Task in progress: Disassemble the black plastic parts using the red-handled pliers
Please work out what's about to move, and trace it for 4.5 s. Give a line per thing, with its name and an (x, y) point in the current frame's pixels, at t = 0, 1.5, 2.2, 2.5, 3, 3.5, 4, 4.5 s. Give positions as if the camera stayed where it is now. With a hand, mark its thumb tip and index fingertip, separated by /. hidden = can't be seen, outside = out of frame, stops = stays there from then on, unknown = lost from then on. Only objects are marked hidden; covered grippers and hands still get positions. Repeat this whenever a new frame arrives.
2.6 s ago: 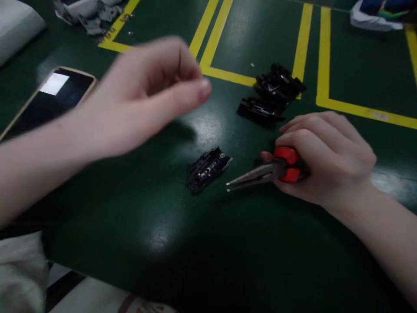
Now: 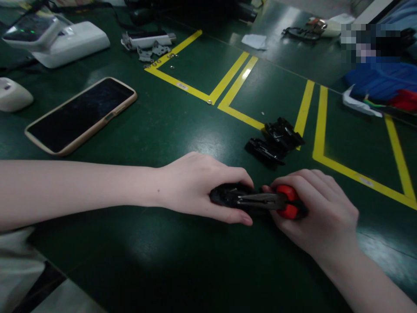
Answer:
black plastic part: (231, 196) (229, 191) (229, 191) (230, 189) (231, 183) (230, 187) (230, 189) (232, 193)
left hand: (248, 224)/(247, 191) (238, 212)/(244, 188) (238, 213)/(245, 188) (240, 212)/(245, 187) (245, 210)/(249, 184) (243, 213)/(246, 187) (243, 213)/(246, 187) (249, 221)/(248, 192)
right hand: (267, 189)/(274, 188) (276, 200)/(280, 203) (276, 201)/(277, 202) (255, 205)/(271, 197) (267, 203)/(277, 187) (293, 200)/(283, 188) (284, 199)/(279, 187) (293, 195)/(280, 191)

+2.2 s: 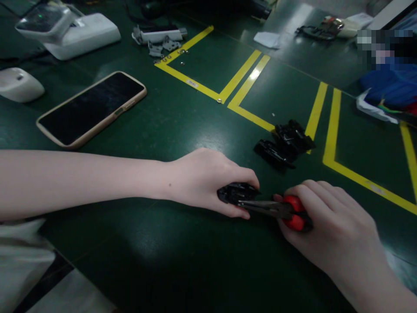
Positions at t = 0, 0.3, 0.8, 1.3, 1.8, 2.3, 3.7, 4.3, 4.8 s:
black plastic part: (237, 193) (238, 191) (241, 185) (239, 188) (239, 191) (241, 194) (239, 204) (243, 204) (242, 202)
left hand: (245, 215)/(253, 191) (248, 214)/(252, 189) (254, 213)/(258, 187) (252, 216)/(254, 189) (251, 216)/(254, 189) (257, 225)/(256, 194) (256, 234)/(255, 199) (259, 232)/(257, 196) (259, 233)/(256, 195)
right hand: (284, 205)/(285, 206) (261, 208)/(278, 201) (275, 206)/(286, 191) (305, 206)/(292, 192) (295, 204)/(288, 191) (304, 201)/(289, 195) (322, 197)/(291, 197) (317, 197)/(290, 196) (311, 197)/(289, 198)

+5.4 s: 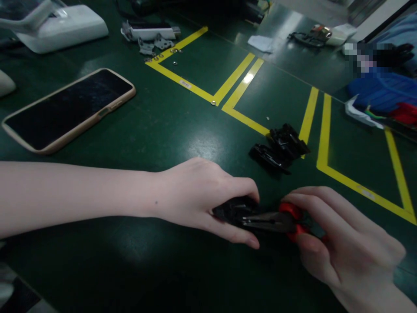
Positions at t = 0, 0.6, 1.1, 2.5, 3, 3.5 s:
red-handled needle-nose pliers: (289, 223) (280, 222) (283, 220) (294, 202) (304, 192) (292, 199)
black plastic part: (235, 211) (233, 210) (232, 210) (232, 204) stops
left hand: (254, 248)/(251, 205) (253, 247)/(244, 206) (247, 239)/(247, 204) (227, 209)/(232, 204) (228, 202)/(223, 202) (225, 201)/(219, 205)
right hand: (294, 234)/(281, 206) (263, 239)/(273, 210) (267, 233)/(279, 203) (276, 194)/(296, 195) (288, 188)/(307, 188) (277, 193)/(294, 190)

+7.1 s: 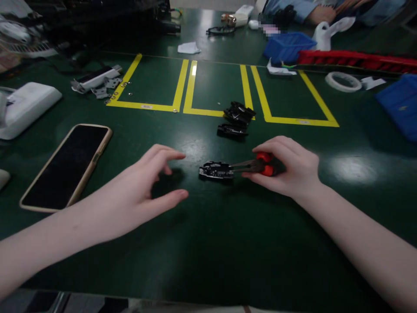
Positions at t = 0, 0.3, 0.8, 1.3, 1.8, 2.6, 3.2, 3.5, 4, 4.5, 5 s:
red-handled needle-nose pliers: (261, 165) (265, 169) (263, 178) (256, 180) (254, 182) (254, 180) (255, 180) (253, 180) (254, 177) (253, 177) (259, 158)
black plastic part: (216, 171) (218, 174) (214, 183) (214, 185) (213, 184) (214, 183) (215, 182) (215, 183) (214, 182) (214, 183) (210, 170)
left hand: (194, 194)/(193, 154) (221, 184)/(221, 160) (228, 197)/(227, 180) (228, 199)/(227, 179) (226, 196)/(226, 176) (228, 199)/(223, 176) (228, 197)/(222, 176) (228, 198)/(222, 176) (230, 198)/(222, 176) (229, 198)/(223, 177) (221, 180)/(214, 143)
right hand: (243, 171)/(251, 156) (247, 176)/(254, 158) (246, 185)/(254, 166) (240, 189)/(244, 169) (238, 191)/(245, 173) (238, 190)/(246, 174) (239, 188)/(246, 174) (238, 188)/(246, 173) (239, 185)/(247, 171) (239, 186)/(244, 165) (251, 161)/(256, 149)

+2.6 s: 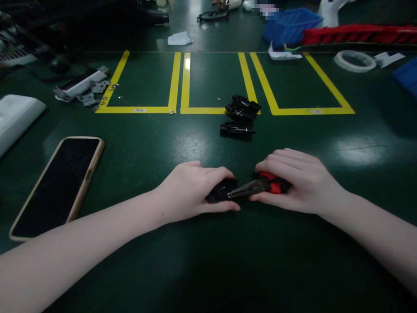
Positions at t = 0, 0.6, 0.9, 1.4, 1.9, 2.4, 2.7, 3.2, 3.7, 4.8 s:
red-handled needle-nose pliers: (267, 184) (267, 184) (265, 184) (265, 181) (264, 181) (269, 158) (269, 156) (272, 156) (278, 157) (258, 174)
black plastic part: (222, 190) (222, 189) (222, 190) (221, 189) (221, 190) (215, 176) (211, 177) (208, 180) (208, 178) (208, 176)
left hand: (238, 208)/(230, 181) (238, 206)/(229, 181) (238, 206)/(229, 181) (241, 207)/(229, 181) (240, 207)/(231, 182) (229, 186)/(217, 145) (232, 197)/(211, 146) (226, 214)/(228, 142) (223, 205)/(224, 159) (227, 196)/(219, 156)
right hand: (249, 196)/(256, 176) (250, 195)/(256, 176) (248, 194)/(255, 175) (249, 192)/(257, 173) (249, 192)/(253, 168) (260, 162)/(264, 147) (271, 170)/(271, 142) (285, 169)/(283, 139) (275, 166)/(292, 135) (264, 183)/(260, 155)

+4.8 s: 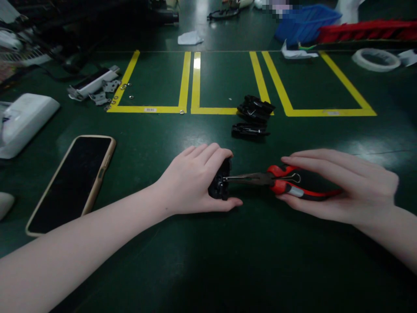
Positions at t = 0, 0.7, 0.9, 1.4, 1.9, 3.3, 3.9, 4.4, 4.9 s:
right hand: (279, 188)/(277, 159) (283, 185)/(281, 159) (281, 186)/(280, 163) (281, 188)/(283, 166) (280, 187)/(283, 166) (279, 186)/(284, 165) (279, 184)/(287, 161) (278, 186)/(283, 163) (279, 188)/(286, 164)

